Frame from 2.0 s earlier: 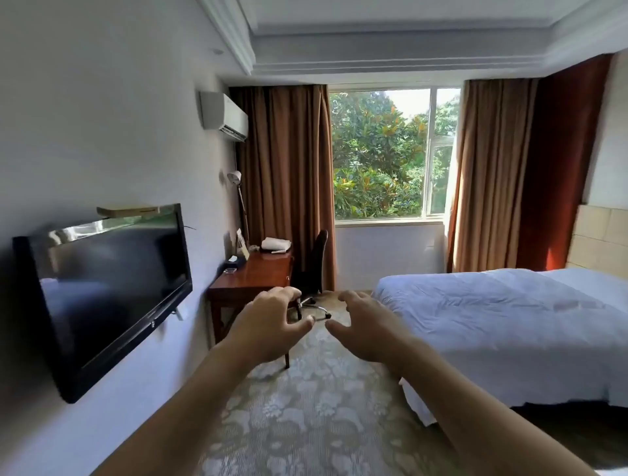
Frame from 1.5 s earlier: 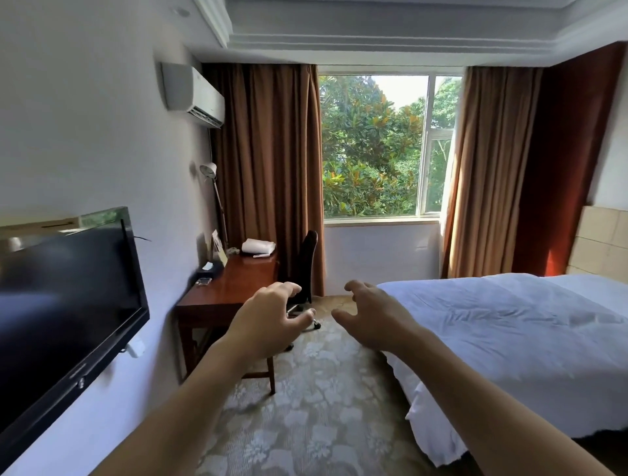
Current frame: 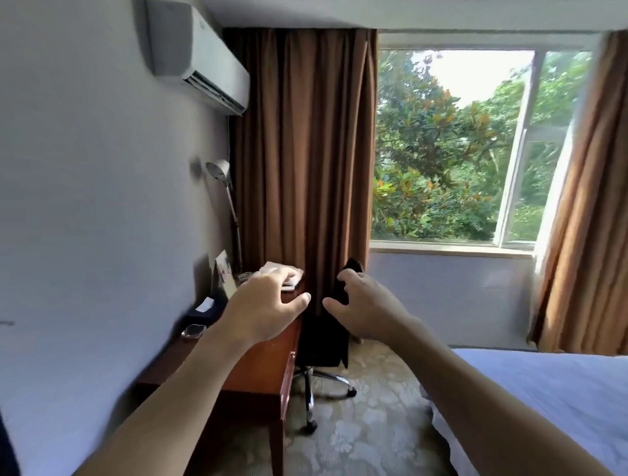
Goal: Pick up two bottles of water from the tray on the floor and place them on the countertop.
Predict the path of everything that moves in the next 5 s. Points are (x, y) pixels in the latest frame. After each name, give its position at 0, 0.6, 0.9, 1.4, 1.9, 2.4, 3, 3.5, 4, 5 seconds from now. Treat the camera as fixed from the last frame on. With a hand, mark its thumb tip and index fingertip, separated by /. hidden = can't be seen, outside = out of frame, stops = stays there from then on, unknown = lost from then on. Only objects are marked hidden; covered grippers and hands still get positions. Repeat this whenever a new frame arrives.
left hand: (309, 295)/(297, 273) (111, 319)/(78, 307) outside unknown
right hand: (322, 297)/(338, 277) (134, 308)/(138, 284) outside unknown

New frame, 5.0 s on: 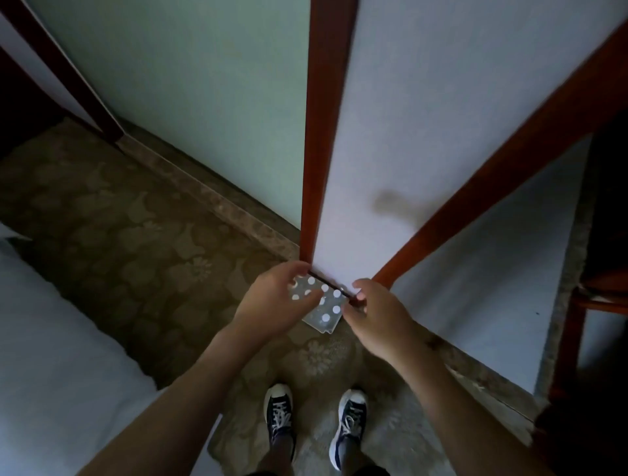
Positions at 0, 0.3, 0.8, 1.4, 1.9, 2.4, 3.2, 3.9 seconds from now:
clear water bottle with white cap: hidden (308, 296) (309, 310) (309, 301) (349, 141) hidden hidden hidden
clear water bottle with white cap: (326, 320) (326, 320) (324, 320) (327, 303) (403, 142) hidden hidden hidden
left hand: (322, 290)/(312, 265) (315, 308)/(306, 294) (315, 318)/(308, 304) (317, 308)/(307, 292) (371, 146)/(363, 98) unknown
right hand: (341, 302)/(349, 285) (327, 317)/(334, 302) (315, 326)/(323, 313) (317, 308)/(326, 297) (386, 128)/(406, 88) unknown

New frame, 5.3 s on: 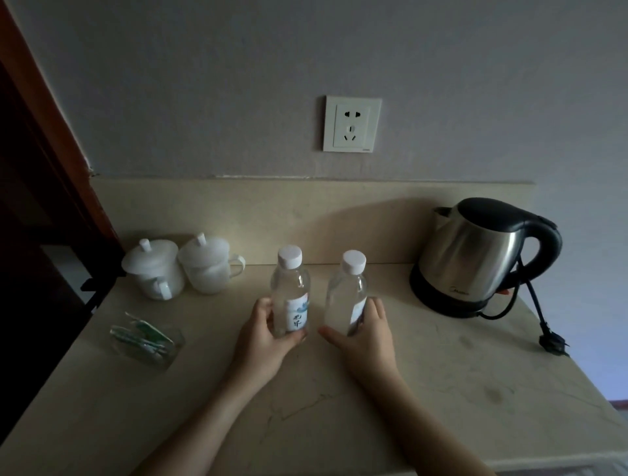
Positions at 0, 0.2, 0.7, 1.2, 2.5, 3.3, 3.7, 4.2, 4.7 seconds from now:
clear water bottle with white cap: (290, 294) (291, 269) (298, 249) (301, 239) hidden hidden hidden hidden hidden
clear water bottle with white cap: (346, 295) (344, 270) (337, 249) (332, 239) hidden hidden hidden hidden hidden
left hand: (305, 335)/(286, 308) (305, 308)/(292, 283) (305, 285)/(291, 258) (307, 272)/(293, 250) unknown
right hand: (320, 330)/(344, 309) (321, 303)/(348, 292) (322, 286)/(338, 270) (319, 275)/(338, 265) unknown

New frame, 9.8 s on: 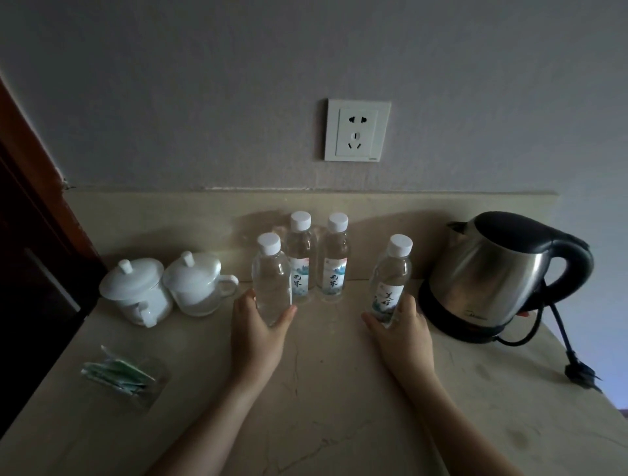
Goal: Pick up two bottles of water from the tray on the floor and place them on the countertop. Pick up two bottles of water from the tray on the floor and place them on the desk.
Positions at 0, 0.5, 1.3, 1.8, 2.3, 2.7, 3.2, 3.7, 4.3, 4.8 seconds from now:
clear water bottle with white cap: (273, 281) (283, 271) (280, 267) (283, 258) (284, 256) (284, 256) (283, 257) (282, 257) hidden hidden
clear water bottle with white cap: (391, 281) (381, 268) (384, 260) (386, 259) (385, 257) (385, 257) (385, 257) (382, 254) hidden hidden
left hand: (294, 307)/(266, 295) (311, 295)/(297, 275) (297, 297)/(278, 274) (303, 283)/(278, 270) (322, 286)/(273, 266) (319, 283)/(272, 267) (305, 284)/(274, 272) (308, 286)/(258, 272) unknown
right hand: (365, 316)/(390, 312) (359, 301)/(384, 297) (363, 291)/(386, 278) (364, 292)/(383, 282) (352, 292)/(383, 284) (356, 290)/(384, 283) (366, 284)/(383, 282) (366, 294)/(389, 287) unknown

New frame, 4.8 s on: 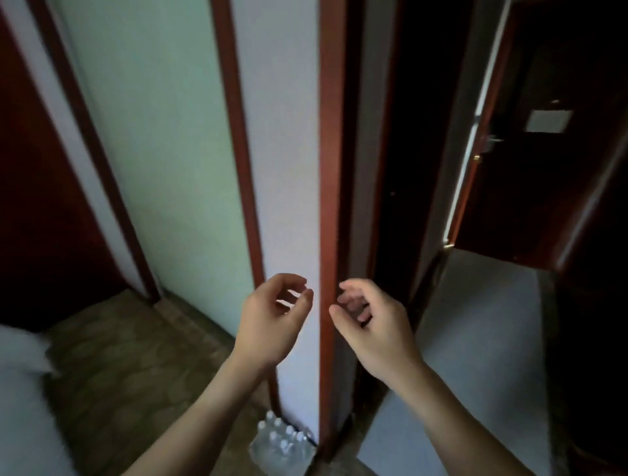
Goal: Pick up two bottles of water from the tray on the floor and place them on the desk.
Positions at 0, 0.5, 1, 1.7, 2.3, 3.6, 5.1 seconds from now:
clear water bottle with white cap: hidden (282, 441) (282, 441) (288, 451) (260, 402) (295, 235) hidden
clear water bottle with white cap: hidden (300, 436) (300, 436) (301, 440) (283, 403) (334, 250) hidden
left hand: (308, 292)/(308, 287) (209, 289)/(207, 284) (245, 346)/(239, 340) (291, 454)/(282, 442) (269, 407)/(263, 403) (298, 235)/(317, 233) unknown
right hand: (333, 310)/(333, 289) (249, 292)/(252, 282) (275, 346)/(278, 339) (295, 453)/(301, 436) (276, 414)/(283, 399) (324, 241)/(347, 228) unknown

